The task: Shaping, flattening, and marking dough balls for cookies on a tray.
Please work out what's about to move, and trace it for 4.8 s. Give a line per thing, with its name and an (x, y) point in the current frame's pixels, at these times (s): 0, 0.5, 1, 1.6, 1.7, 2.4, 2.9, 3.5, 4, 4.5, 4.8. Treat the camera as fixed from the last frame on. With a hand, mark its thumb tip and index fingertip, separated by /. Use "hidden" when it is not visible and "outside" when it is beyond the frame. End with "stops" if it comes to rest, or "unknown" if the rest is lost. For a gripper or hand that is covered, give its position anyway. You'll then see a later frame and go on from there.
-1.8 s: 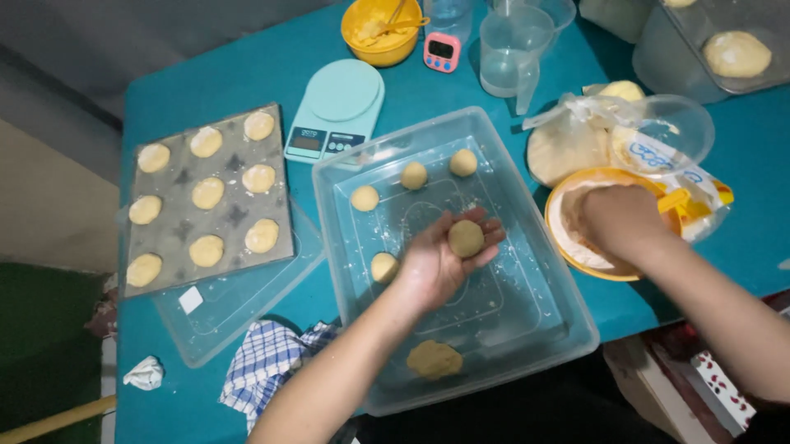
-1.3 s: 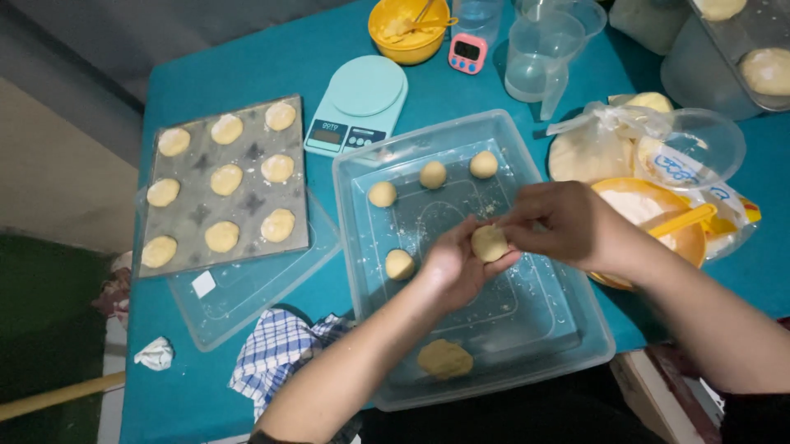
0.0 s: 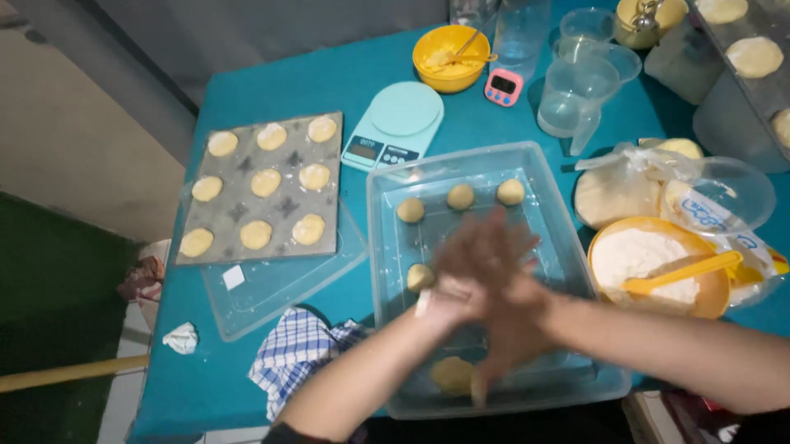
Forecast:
pale yellow dough ball: hidden (494, 223) (491, 237) (487, 255) (488, 253) (490, 241) (492, 232) (495, 243) (497, 252) (492, 247) (489, 243)
left hand: (460, 215)/(498, 201) (489, 223)/(520, 219) (471, 215)/(505, 199) (462, 226)/(502, 203) (499, 246)/(517, 218) (481, 215)/(510, 206) (471, 219)/(497, 201) (477, 237)/(515, 243) (471, 232)/(508, 223) (496, 241)/(526, 225) (478, 227)/(510, 218)
right hand: (482, 383)/(442, 272) (487, 230)/(484, 155) (484, 325)/(445, 231) (486, 308)/(462, 219) (479, 332)/(434, 245) (473, 362)/(428, 273) (474, 247)/(476, 154) (456, 333)/(413, 236) (487, 270)/(479, 185) (474, 296)/(443, 214) (474, 340)/(441, 245)

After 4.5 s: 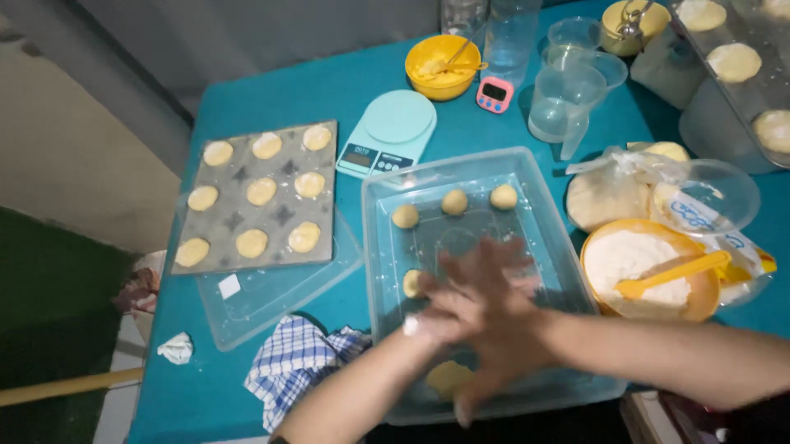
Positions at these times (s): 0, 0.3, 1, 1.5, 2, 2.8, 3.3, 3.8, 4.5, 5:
pale yellow dough ball: (486, 250) (483, 246) (474, 238) (482, 255) (494, 252) (493, 273) (496, 273) (500, 287) (536, 253) (523, 262)
left hand: (490, 244)/(518, 229) (472, 231)/(503, 222) (444, 215)/(488, 207) (452, 214)/(487, 201) (471, 221)/(516, 234) (458, 228)/(511, 263) (466, 224)/(516, 253) (470, 228)/(526, 253) (419, 207)/(442, 192) (364, 208)/(384, 186)
right hand: (469, 298)/(438, 218) (471, 342)/(436, 249) (534, 220)/(497, 145) (494, 289)/(481, 249) (499, 263)/(499, 251) (496, 291)/(483, 254) (498, 268)/(497, 258) (503, 286)/(495, 274) (529, 267)/(527, 246) (516, 252)/(489, 232)

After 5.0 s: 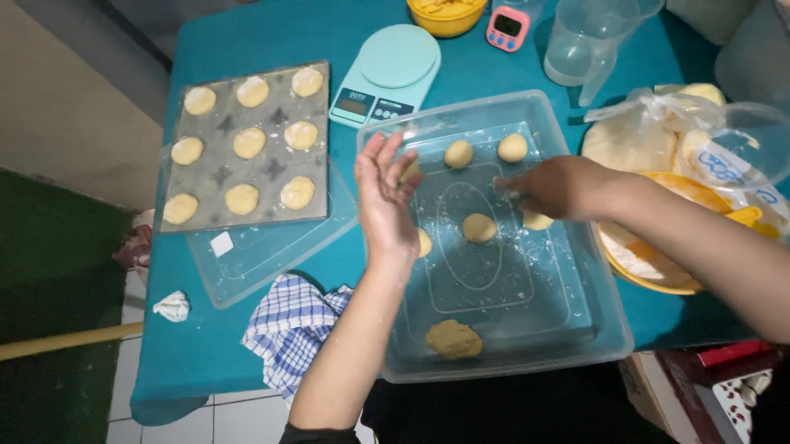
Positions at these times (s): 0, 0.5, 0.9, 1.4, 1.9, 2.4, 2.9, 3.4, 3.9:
left hand: (359, 160)/(382, 135) (444, 225)/(445, 192) (418, 192)/(423, 173) (427, 195)/(431, 179) (476, 189)/(510, 200) (467, 179)/(519, 172) (492, 159)/(535, 153) (423, 113)/(439, 104) (455, 139)/(453, 117)
right hand: (528, 206)/(499, 185) (514, 247)/(493, 199) (478, 364)/(440, 371) (582, 258)/(570, 244) (625, 225)/(627, 218) (594, 202)/(591, 187) (505, 180)/(502, 163) (473, 291)/(422, 269) (486, 352)/(472, 347)

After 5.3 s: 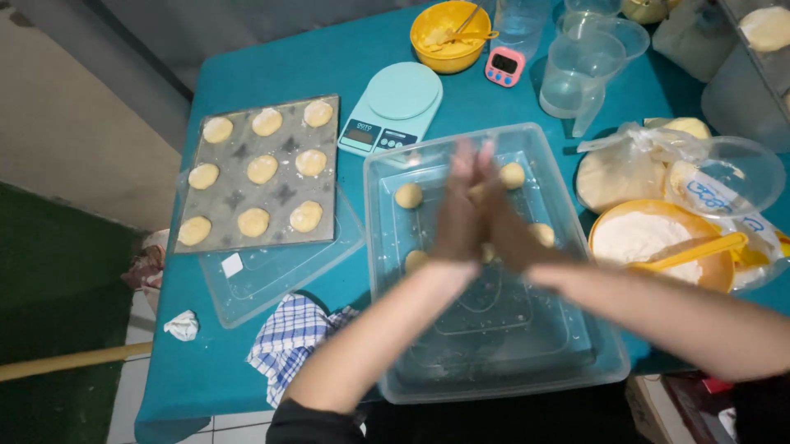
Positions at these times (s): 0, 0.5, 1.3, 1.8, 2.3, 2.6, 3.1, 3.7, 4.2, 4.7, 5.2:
pale yellow dough piece: (478, 192) (508, 193) (515, 214) (501, 184) (515, 212) (521, 207) (502, 229) (515, 192) (515, 236) (513, 188) (516, 209)
left hand: (442, 154)/(466, 157) (500, 191)/(494, 168) (489, 196)/(495, 167) (484, 186)/(493, 170) (481, 170)/(535, 197) (526, 232)/(513, 188) (476, 192)/(503, 164) (496, 200)/(497, 187) (505, 219)/(510, 178) (493, 197)/(496, 177) (501, 221)/(475, 150)
right hand: (499, 159)/(508, 114) (563, 93)/(577, 70) (527, 206)/(523, 179) (526, 196)/(526, 180) (531, 209)/(537, 182) (532, 196)/(536, 194) (525, 232)/(533, 144) (523, 223)/(533, 180) (527, 228)/(521, 222) (520, 215)/(523, 181) (532, 212)/(535, 201)

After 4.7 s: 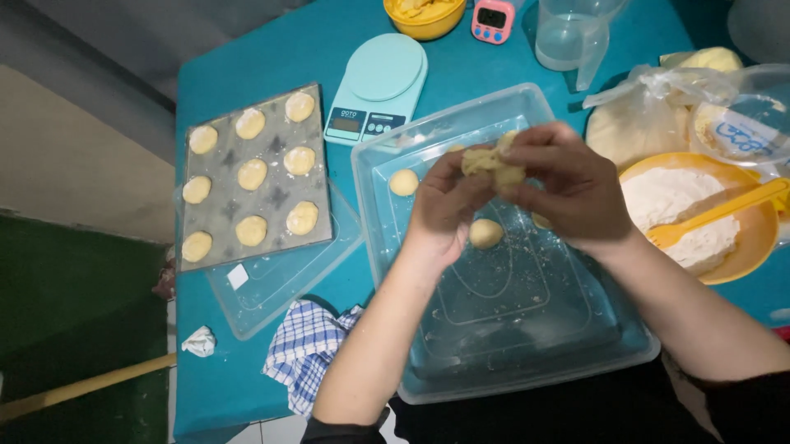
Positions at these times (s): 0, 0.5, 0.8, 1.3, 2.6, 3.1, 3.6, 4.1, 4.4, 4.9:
pale yellow dough piece: (496, 166) (503, 189) (502, 180) (494, 223) (509, 177) (487, 206) (497, 181) (507, 157) (509, 184) (494, 204)
left hand: (481, 176)/(483, 152) (491, 202)/(456, 125) (487, 179)/(492, 162) (494, 219)/(488, 139) (496, 194)/(497, 181) (450, 152)/(501, 144) (477, 162)/(518, 158) (486, 169)/(522, 161) (491, 187)/(527, 176) (458, 201)/(488, 167)
right hand: (508, 195)/(507, 158) (522, 189)/(524, 176) (519, 192)/(521, 171) (514, 233)/(508, 215) (507, 197)/(514, 157) (506, 208)/(510, 187) (477, 192)/(456, 102) (480, 207)/(463, 91) (479, 167)/(492, 57) (456, 225)/(460, 104)

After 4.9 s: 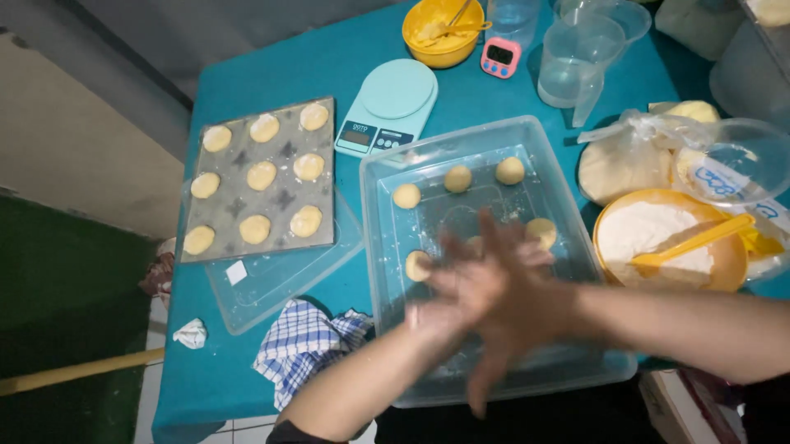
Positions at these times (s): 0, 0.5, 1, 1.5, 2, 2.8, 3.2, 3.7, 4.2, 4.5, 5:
pale yellow dough piece: (498, 216) (482, 233) (483, 243) (483, 254) (490, 256) (501, 260) (494, 271) (485, 253) (473, 267) (469, 259) (476, 261)
left hand: (465, 209)/(494, 181) (461, 210)/(494, 186) (468, 238)/(501, 245) (468, 223)/(497, 208) (481, 241)/(502, 231) (490, 252)/(523, 237) (474, 236)/(509, 223) (452, 202)/(513, 209) (476, 229)/(510, 212) (456, 215)/(497, 202) (458, 241)/(498, 242)
right hand: (461, 232)/(474, 119) (480, 269)/(466, 168) (440, 267)/(435, 156) (482, 319)/(442, 230) (464, 257)/(447, 160) (462, 255)/(450, 159) (473, 316)/(439, 233) (524, 261)/(508, 200) (496, 304)/(488, 255) (475, 276)/(473, 262) (503, 307)/(479, 268)

